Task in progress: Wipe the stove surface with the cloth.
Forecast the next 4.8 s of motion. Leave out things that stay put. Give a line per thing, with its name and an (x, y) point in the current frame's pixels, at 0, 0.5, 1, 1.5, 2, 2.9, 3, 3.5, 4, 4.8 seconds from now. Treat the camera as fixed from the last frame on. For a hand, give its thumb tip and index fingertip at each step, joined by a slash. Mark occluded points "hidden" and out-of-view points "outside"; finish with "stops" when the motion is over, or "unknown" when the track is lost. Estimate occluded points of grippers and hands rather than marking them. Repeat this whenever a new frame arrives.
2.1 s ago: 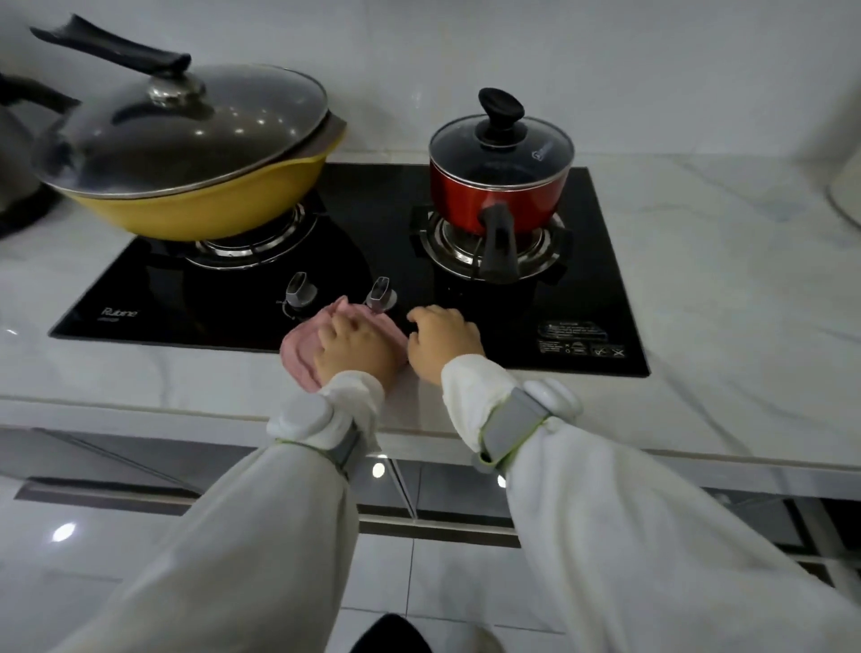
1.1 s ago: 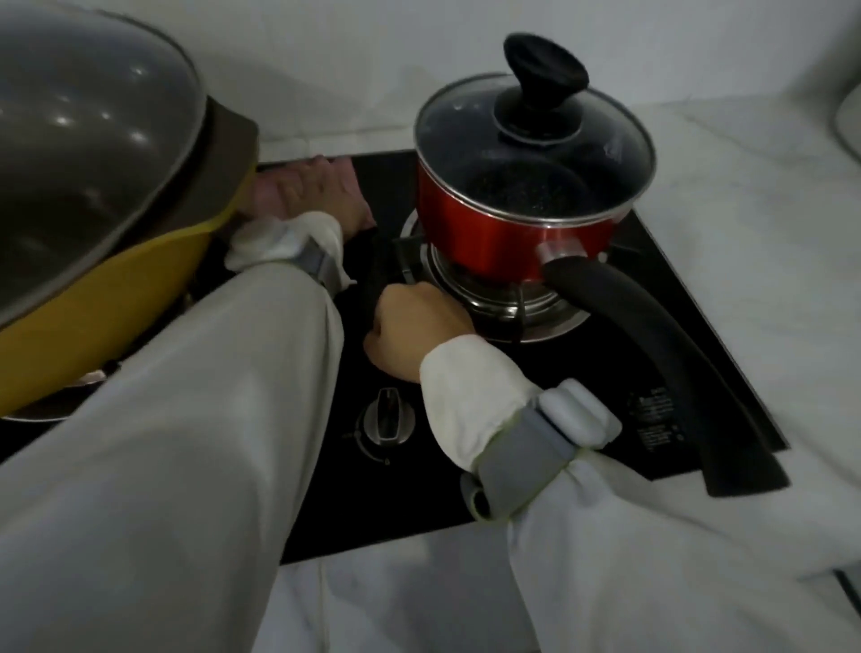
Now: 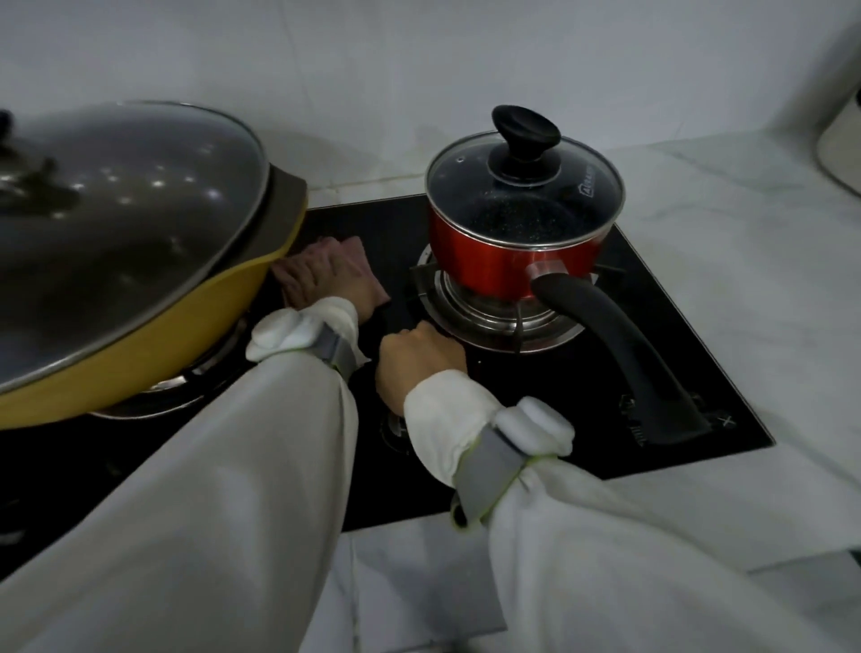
pink cloth: (330, 271) (298, 366) (169, 475) (241, 523) (365, 539) (343, 514) (284, 518) outside (13, 542) outside
left hand: (357, 271)/(332, 258) (311, 350)/(311, 339) (182, 454)/(191, 447) (316, 509)/(253, 474) (410, 568)/(392, 501) (406, 581)/(387, 490) (347, 594)/(323, 497) outside (79, 564)/(70, 490) (36, 509)/(34, 447)
right hand: (391, 362)/(392, 359) (318, 426)/(316, 388) (273, 461)/(261, 407) (370, 526)/(347, 467) (478, 555)/(463, 488) (383, 590)/(387, 534) (309, 593)/(315, 528) (82, 564)/(109, 542) (88, 559)/(112, 543) outside/(27, 536)

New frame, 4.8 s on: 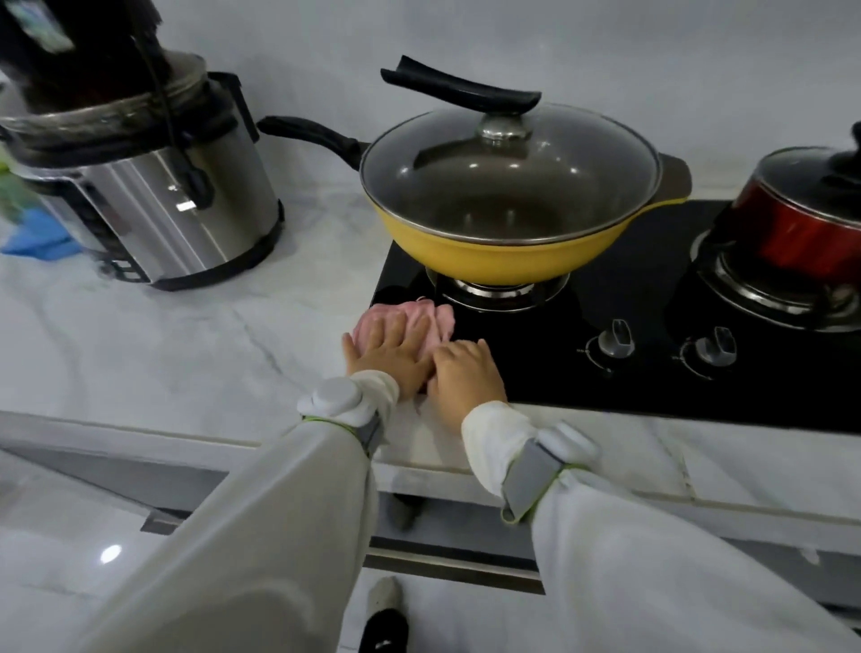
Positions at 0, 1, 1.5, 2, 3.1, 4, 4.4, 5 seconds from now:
pink cloth: (402, 333) hidden hidden (322, 199) (249, 281) (318, 333) (376, 364) (273, 366)
right hand: (435, 375)/(435, 359) (387, 262)/(397, 263) (395, 291)/(404, 290) (385, 270)/(393, 262) (360, 310)/(369, 295) (410, 353)/(417, 332) (442, 393)/(460, 361) (436, 403)/(456, 358)

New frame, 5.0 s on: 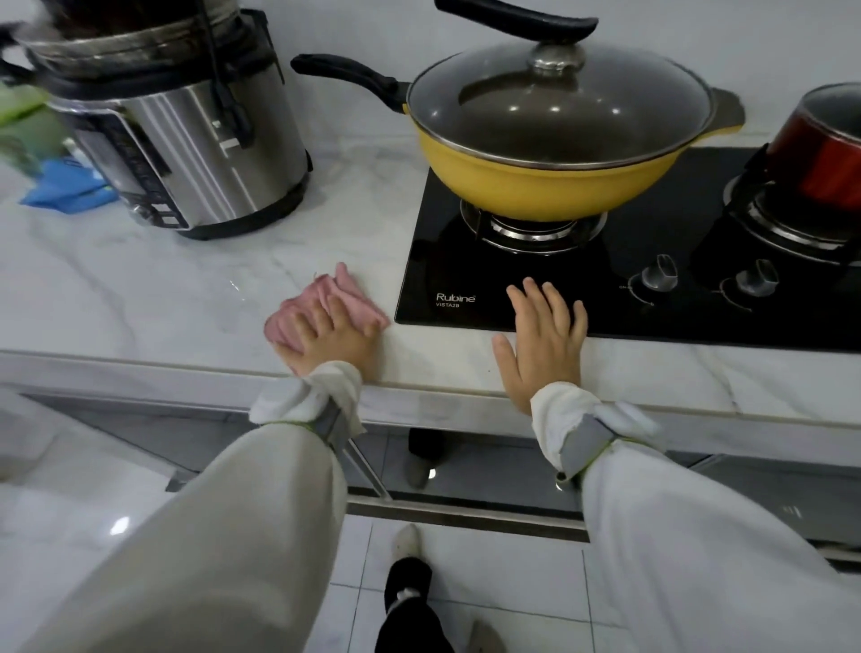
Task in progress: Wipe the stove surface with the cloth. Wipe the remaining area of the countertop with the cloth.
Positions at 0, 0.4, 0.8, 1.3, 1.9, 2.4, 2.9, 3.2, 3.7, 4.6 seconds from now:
pink cloth: (324, 308) (537, 345) (629, 356) (634, 385) (563, 384) (357, 329) (111, 318) (268, 263) (258, 247) (344, 293)
left hand: (372, 316)/(329, 290) (578, 383)/(567, 329) (639, 341)/(647, 355) (721, 431)/(707, 359) (580, 392)/(604, 366) (404, 306)/(382, 278) (162, 299)/(144, 293) (316, 253)/(298, 237) (295, 237)/(284, 219) (369, 312)/(396, 284)
right hand: (498, 334)/(510, 294) (569, 334)/(576, 291) (657, 343)/(664, 297) (727, 349)/(721, 309) (648, 360)/(640, 326) (422, 329)/(416, 296) (356, 291)/(366, 269) (334, 291)/(364, 263) (343, 293)/(370, 263) (382, 297)/(386, 244)

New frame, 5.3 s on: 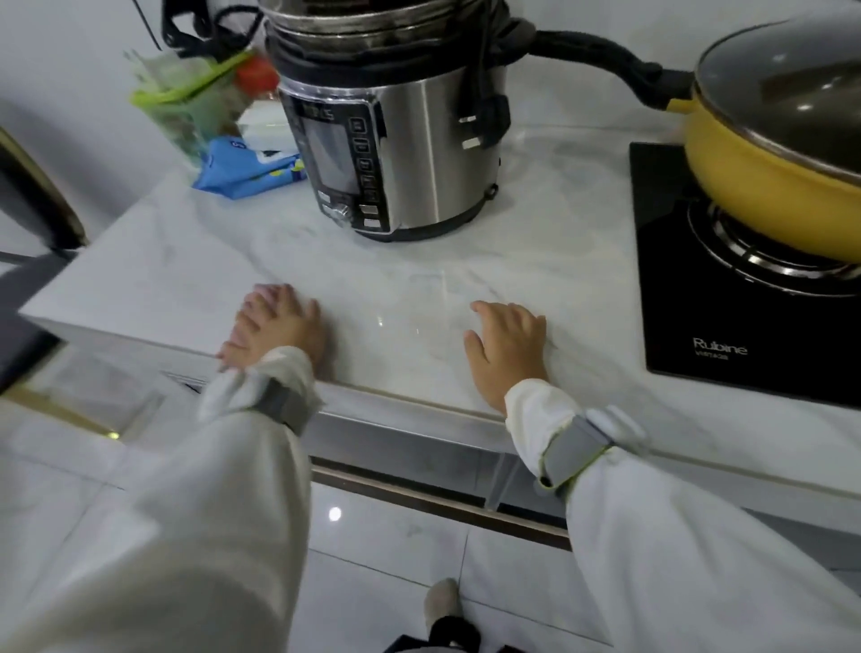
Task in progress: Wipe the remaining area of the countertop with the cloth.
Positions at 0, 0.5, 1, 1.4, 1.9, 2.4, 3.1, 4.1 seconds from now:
pink cloth: (260, 323) (296, 300) (392, 310) (284, 254) (300, 198) (199, 224) (230, 237) hidden
left hand: (309, 306)/(285, 293) (339, 300)/(341, 272) (432, 318)/(443, 290) (317, 255)/(326, 231) (324, 205)/(332, 187) (232, 218)/(233, 200) (270, 251)/(260, 215) (292, 333)/(315, 311)
right hand: (471, 332)/(471, 309) (434, 314)/(442, 297) (444, 326)/(443, 309) (335, 298)/(340, 283) (301, 254)/(314, 259) (230, 241)/(242, 244) (231, 226)/(253, 223) (250, 250)/(265, 236)

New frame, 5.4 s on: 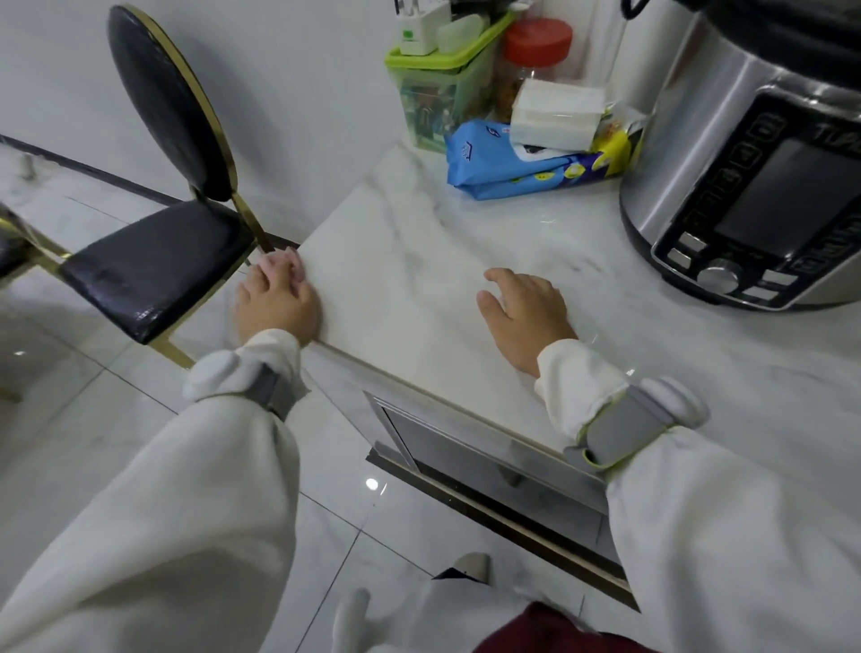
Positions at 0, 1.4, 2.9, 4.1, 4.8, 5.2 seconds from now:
pink cloth: (277, 271) outside hidden hidden hidden hidden
left hand: (299, 285)/(271, 261) outside unknown
right hand: (483, 291)/(487, 275) outside unknown

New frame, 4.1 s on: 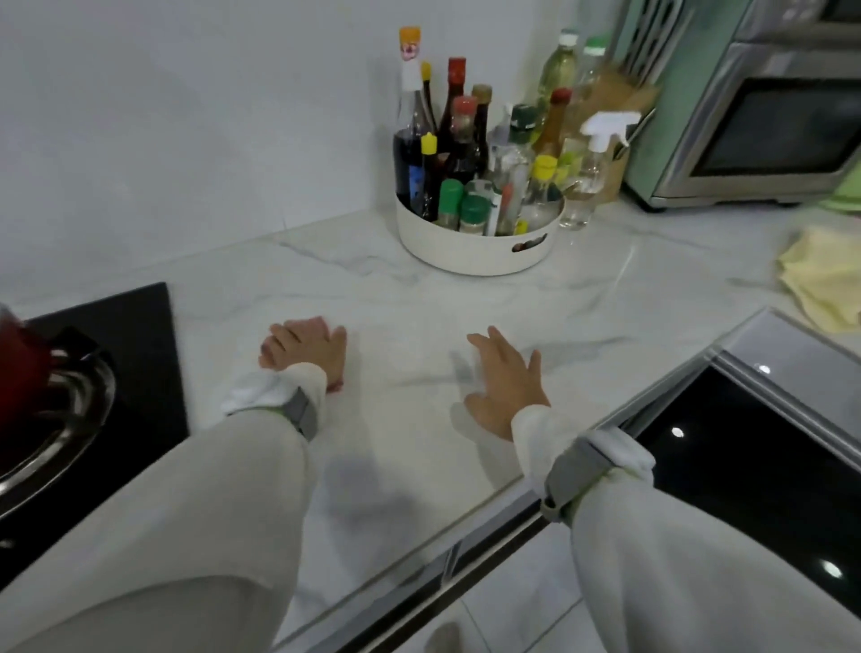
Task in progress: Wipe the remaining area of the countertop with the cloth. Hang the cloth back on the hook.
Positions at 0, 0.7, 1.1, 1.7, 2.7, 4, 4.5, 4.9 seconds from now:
pink cloth: (301, 343) (383, 306) (605, 261) (579, 317) (514, 446) (437, 162) (410, 51) outside
left hand: (334, 332)/(286, 331) (407, 302)/(374, 308) (631, 264)/(590, 252) (630, 316)/(610, 290) (494, 429)/(484, 398) outside outside outside
right hand: (472, 393)/(470, 332) (569, 297)/(556, 288) (668, 266)/(654, 263) (611, 274)/(595, 273) (513, 395)/(491, 391) (449, 69)/(453, 83) outside outside

